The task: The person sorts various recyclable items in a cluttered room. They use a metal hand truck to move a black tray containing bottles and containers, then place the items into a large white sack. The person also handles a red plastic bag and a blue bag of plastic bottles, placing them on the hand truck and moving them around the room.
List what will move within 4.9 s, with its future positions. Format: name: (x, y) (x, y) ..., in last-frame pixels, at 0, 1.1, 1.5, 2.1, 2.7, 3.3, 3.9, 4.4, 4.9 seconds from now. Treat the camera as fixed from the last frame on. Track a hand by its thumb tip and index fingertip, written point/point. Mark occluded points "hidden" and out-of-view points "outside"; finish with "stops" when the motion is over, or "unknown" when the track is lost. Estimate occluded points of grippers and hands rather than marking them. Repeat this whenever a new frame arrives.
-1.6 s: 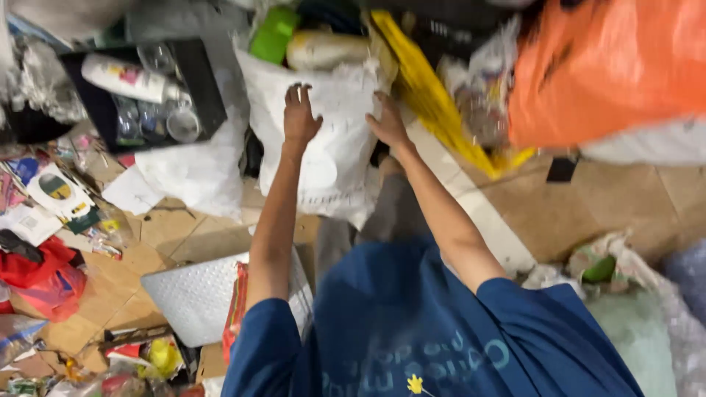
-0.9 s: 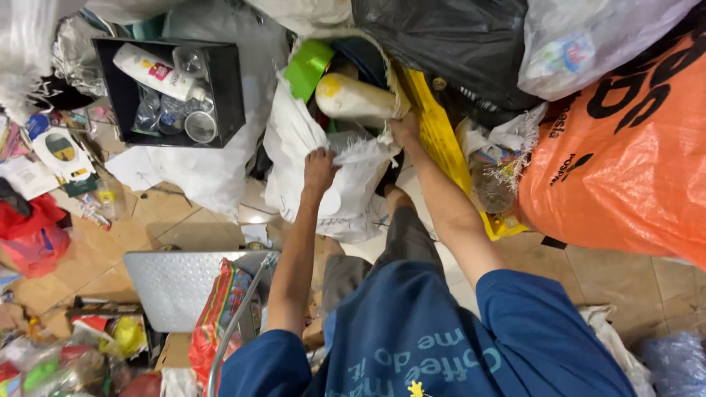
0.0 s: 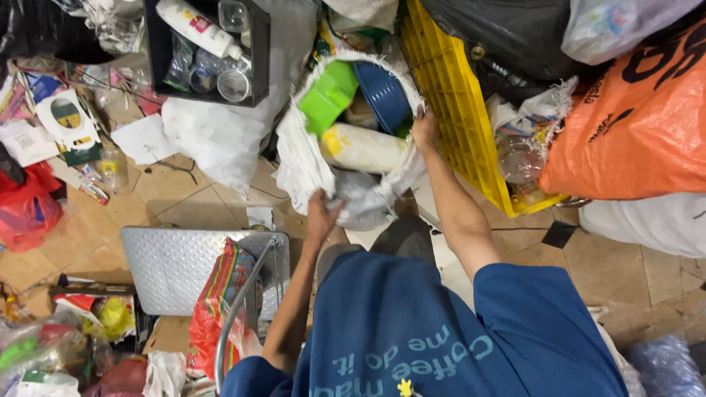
white woven sack of plastic containers: (349, 141) (334, 90) (332, 72) (340, 109) (328, 131) (305, 127) (330, 64) (333, 73) (317, 81)
left hand: (344, 201)/(331, 200) (358, 155)/(340, 157) (343, 133)/(301, 116) (317, 89)/(309, 87) (358, 227)/(348, 239) (342, 217)/(336, 227) (321, 113)/(310, 106) (337, 125)/(316, 106) (330, 210)/(309, 207)
right hand: (419, 106)/(423, 106) (408, 23)/(412, 10) (417, 54)/(418, 39) (365, 60)/(371, 54) (355, 83)/(380, 41) (360, 54)/(365, 92) (413, 27)/(420, 12) (384, 114)/(395, 81) (364, 151)/(359, 119)

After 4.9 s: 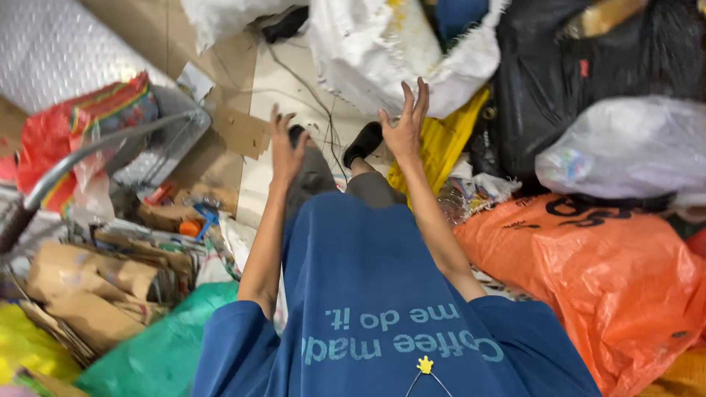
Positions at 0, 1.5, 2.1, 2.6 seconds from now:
metal platform hand truck: (83, 88) (142, 146) (82, 154) (41, 116)
red plastic bag with striped trim: (77, 138) hidden (22, 158) (24, 153)
right hand: (378, 111)/(403, 82) (96, 163)/(81, 156) (71, 187)/(69, 175) (80, 184)/(79, 176)

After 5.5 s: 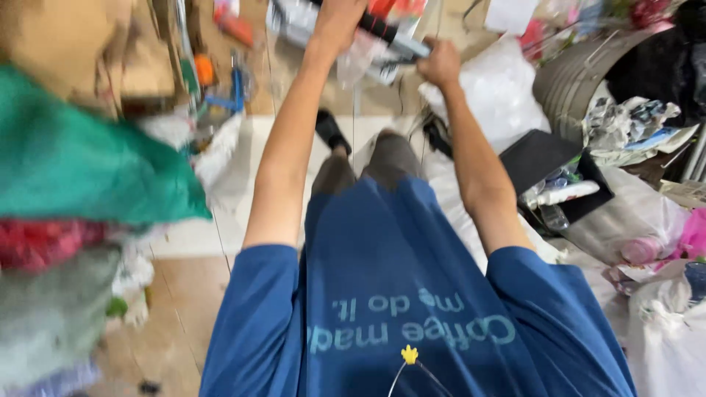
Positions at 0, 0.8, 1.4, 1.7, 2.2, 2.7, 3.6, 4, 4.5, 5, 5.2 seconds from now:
metal platform hand truck: (359, 28) outside outside outside outside (349, 42) (348, 126) (318, 147) (297, 170) (299, 198) (303, 210)
red plastic bag with striped trim: (395, 11) outside outside (423, 33) (360, 68) (343, 101) (342, 171) (322, 190) (300, 214) (299, 231) (299, 239)
right hand: (422, 55)/(423, 47) (439, 40)/(441, 32) (487, 54)/(492, 46) (449, 97)/(453, 88) (390, 135)/(400, 131) (375, 162)/(380, 156) (368, 219)/(372, 213) (318, 243)/(330, 229) (298, 258)/(306, 253) (289, 265)/(295, 261) (286, 269)/(291, 264)

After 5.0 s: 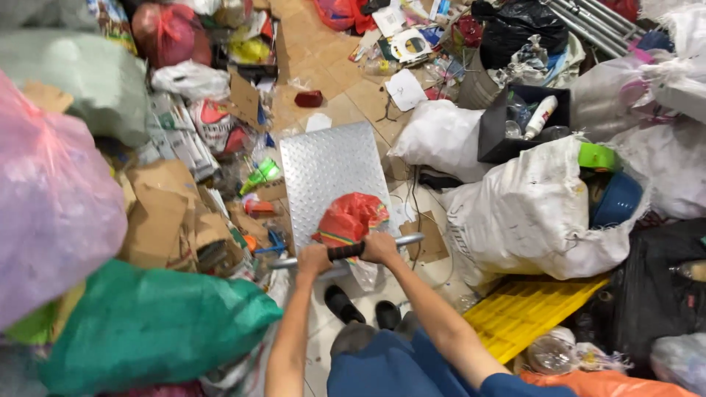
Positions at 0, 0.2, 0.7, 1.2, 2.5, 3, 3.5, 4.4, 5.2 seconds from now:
metal platform hand truck: (334, 187) (341, 192) (343, 209) (329, 234) (343, 320) (330, 347) (354, 342) (371, 305) (364, 277)
red plastic bag with striped trim: (352, 219) (355, 224) (354, 243) (346, 270) (356, 358) (350, 383) (362, 388) (374, 336) (374, 304)
left hand: (329, 260)/(326, 256) (326, 263)/(327, 258) (323, 280)/(323, 276) (325, 310)/(324, 301) (335, 396)/(332, 391) outside outside (304, 388)/(301, 377) (319, 348)/(317, 339)
right hand: (363, 253)/(366, 249) (362, 256)/(365, 253) (356, 277)/(360, 275) (359, 309)/(363, 302) outside/(376, 395) outside outside (346, 387)/(348, 383) (360, 347)/(362, 344)

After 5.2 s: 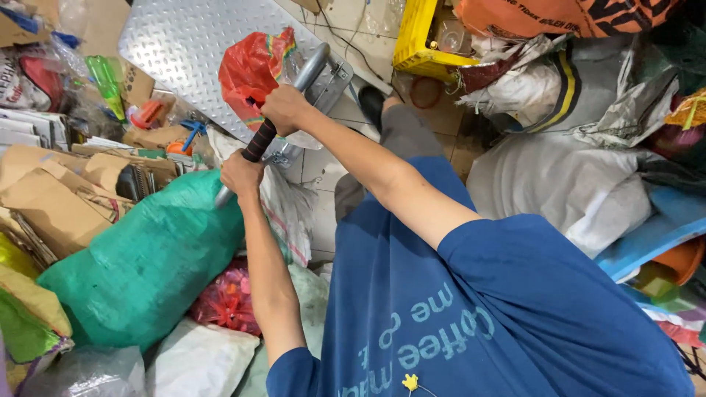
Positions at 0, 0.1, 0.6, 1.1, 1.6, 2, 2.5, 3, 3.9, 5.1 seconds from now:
metal platform hand truck: (215, 55) (214, 53) (219, 61) (249, 92) (293, 124) (319, 153) (339, 180) (355, 205) (371, 219) (360, 209)
red plastic bag with striped trim: (256, 74) (255, 71) (261, 76) (280, 117) (330, 167) (355, 191) (373, 233) (398, 270) (411, 283) (408, 265)
left hand: (255, 157)/(248, 153) (255, 156)/(247, 153) (261, 155)/(255, 151) (294, 178)/(290, 175) (348, 192)/(343, 190) (376, 208)/(371, 207) (384, 258)/(382, 255) (391, 300)/(390, 298) (404, 311)/(402, 309) (428, 308)/(421, 289)
right hand: (282, 124)/(281, 119) (281, 123)/(281, 118) (287, 122)/(287, 118) (318, 146)/(317, 141) (373, 170)/(369, 159) (404, 193)/(404, 179) (417, 245)/(417, 233) (426, 298)/(419, 285) (441, 316)/(439, 303) (448, 298)/(448, 290)

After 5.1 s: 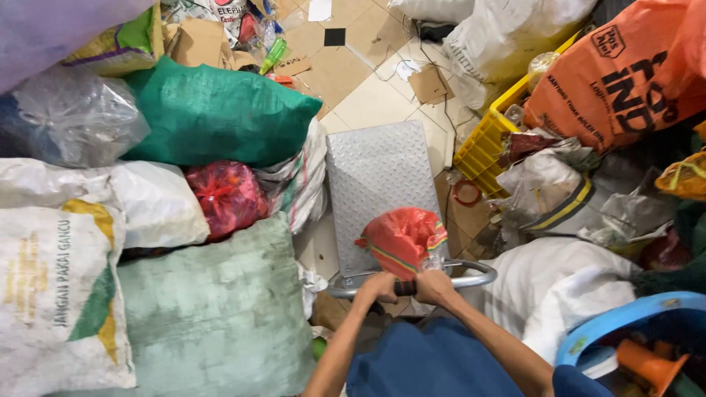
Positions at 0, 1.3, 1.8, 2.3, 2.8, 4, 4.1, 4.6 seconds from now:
left hand: (393, 299)/(397, 280) (399, 276)/(393, 271) (393, 268)/(388, 267) (414, 281)/(405, 285) (381, 249)/(386, 248) (376, 241)/(401, 253) (386, 242)/(405, 256) (411, 266)/(404, 269)
right hand: (421, 292)/(423, 287) (404, 282)/(410, 282) (387, 254)/(397, 257) (385, 237)/(394, 239) (398, 258)/(403, 259) (386, 260)/(396, 254) (386, 262)/(395, 261) (413, 249)/(417, 270)

